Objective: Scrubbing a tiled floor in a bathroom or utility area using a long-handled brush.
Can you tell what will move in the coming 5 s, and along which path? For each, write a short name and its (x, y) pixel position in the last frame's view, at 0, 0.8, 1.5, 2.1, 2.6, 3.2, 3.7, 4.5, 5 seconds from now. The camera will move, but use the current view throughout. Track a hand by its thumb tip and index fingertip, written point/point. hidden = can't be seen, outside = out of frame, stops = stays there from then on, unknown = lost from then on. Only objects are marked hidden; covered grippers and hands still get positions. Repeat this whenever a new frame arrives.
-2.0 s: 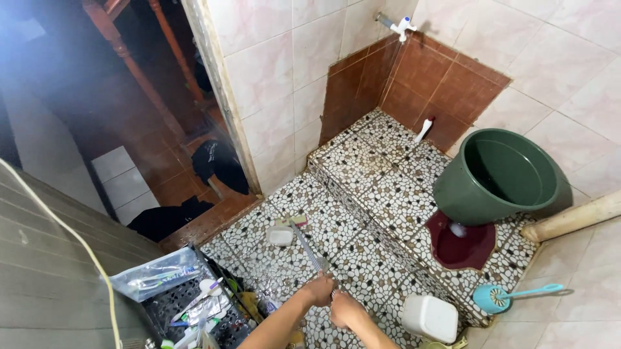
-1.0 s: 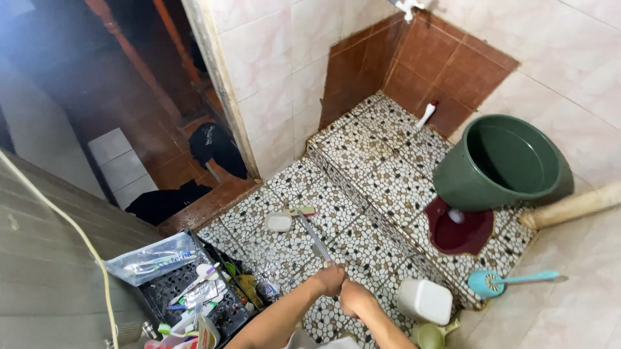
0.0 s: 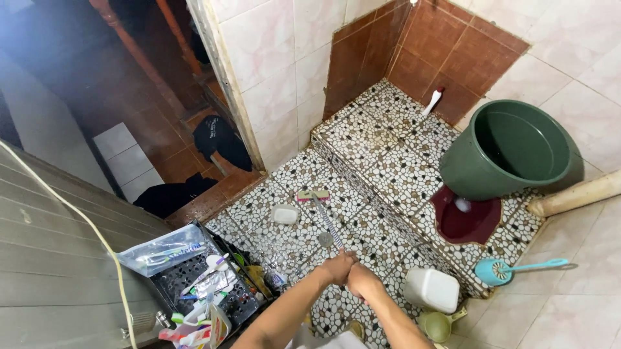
long-handled scrub brush: (332, 230) (327, 220) (329, 226) (334, 226) (339, 227) (345, 230) (350, 233) (366, 262) (368, 256)
left hand: (347, 279)/(359, 267) (342, 274)/(354, 260) (347, 275)/(358, 264) (344, 276)/(357, 249) (346, 283)/(362, 256) (353, 285)/(369, 262) (361, 287)/(372, 266) (384, 316)/(388, 312) (378, 291)/(384, 289)
right hand: (357, 287)/(355, 285) (351, 280)/(351, 271) (352, 280)/(353, 270) (353, 274)/(351, 276) (362, 290)/(359, 279) (365, 289)/(367, 277) (368, 297)/(369, 292) (388, 330)/(387, 331) (387, 309)/(388, 309)

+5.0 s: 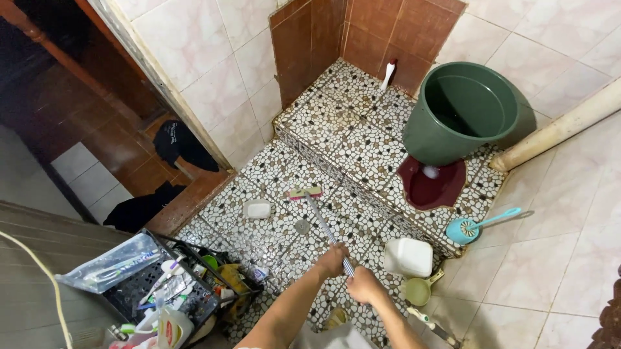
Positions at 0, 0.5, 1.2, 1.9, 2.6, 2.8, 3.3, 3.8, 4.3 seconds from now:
long-handled scrub brush: (330, 236) (325, 181) (321, 128) (344, 121) (361, 115) (367, 114) (361, 99) (366, 83) (376, 85)
left hand: (345, 267)/(350, 265) (338, 213)/(345, 209) (342, 167)/(343, 164) (366, 160)/(368, 155) (371, 158)/(374, 154) (379, 151)/(387, 150) (373, 137)/(377, 137) (385, 125)/(380, 119) (399, 116)/(396, 119)
right hand: (351, 283)/(353, 283) (359, 238)/(360, 232) (341, 176)/(343, 160) (384, 166)/(375, 150) (403, 156)/(394, 139) (412, 150)/(400, 135) (398, 136)/(392, 122) (392, 117)/(389, 109) (396, 131)/(393, 124)

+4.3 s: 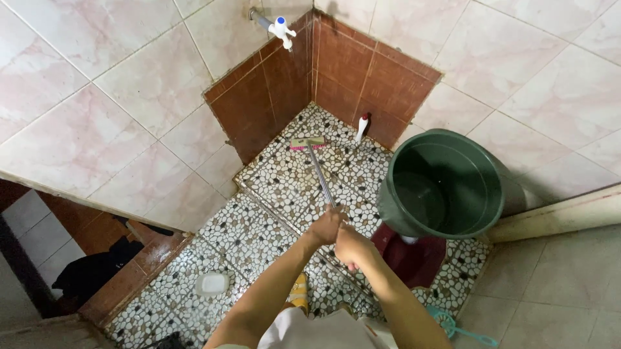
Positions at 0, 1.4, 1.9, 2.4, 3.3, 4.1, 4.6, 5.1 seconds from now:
long-handled scrub brush: (324, 184) (352, 205) (339, 215) (324, 219) (298, 222) (317, 247) (348, 241) (364, 233)
left hand: (349, 227)/(348, 225) (366, 245)/(376, 237) (360, 250)/(361, 238) (350, 252)/(347, 246) (332, 260)/(325, 244) (338, 291)/(343, 279) (366, 288)/(368, 274) (374, 281)/(378, 271)
right hand: (342, 250)/(344, 231) (380, 272)/(382, 259) (387, 288)/(386, 277) (361, 285)/(360, 268) (333, 287)/(336, 266) (348, 311)/(352, 287) (365, 313)/(369, 305) (372, 303)/(381, 283)

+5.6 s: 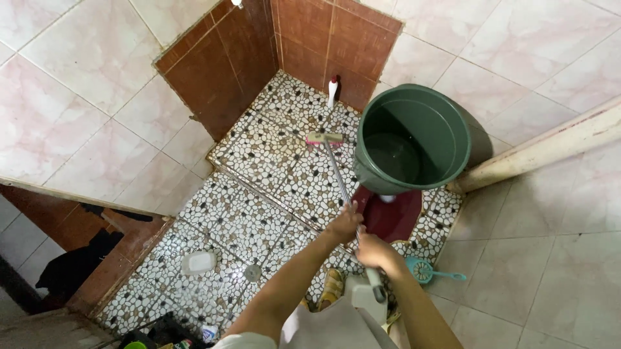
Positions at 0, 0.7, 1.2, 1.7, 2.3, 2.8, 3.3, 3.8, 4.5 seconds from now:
long-handled scrub brush: (343, 190) (336, 193) (333, 202) (324, 220) (325, 245) (316, 252) (304, 255) (296, 258) (281, 241)
left hand: (359, 230)/(359, 221) (355, 231)/(357, 225) (356, 238)/(356, 228) (343, 251)/(342, 242) (342, 274)/(348, 268) (332, 287)/(335, 271) (328, 283)/(327, 276) (327, 298)/(328, 284) (317, 264)/(315, 254)
right hand: (354, 253)/(364, 232) (358, 250)/(365, 235) (359, 259)/(363, 248) (347, 289)/(350, 268) (345, 294)/(349, 286) (330, 307)/(337, 297) (321, 311)/(328, 301) (327, 303)/(335, 303) (309, 277)/(312, 262)

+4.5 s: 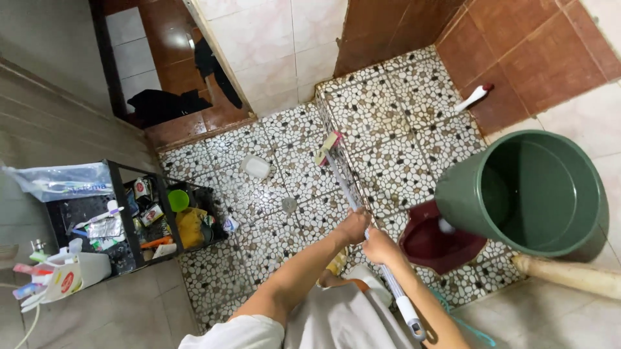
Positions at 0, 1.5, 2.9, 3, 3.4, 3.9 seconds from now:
long-handled scrub brush: (350, 197) (314, 191) (286, 200) (283, 202) (281, 193) (290, 183)
left hand: (364, 236)/(367, 227) (338, 229)/(337, 219) (308, 232)/(311, 224) (306, 225)/(306, 222) (303, 217)/(302, 210) (306, 195)/(306, 193)
right hand: (364, 242)/(370, 233) (342, 244)/(345, 225) (299, 246)/(300, 230) (292, 244)/(292, 232) (289, 227)/(286, 227) (292, 212)/(291, 216)

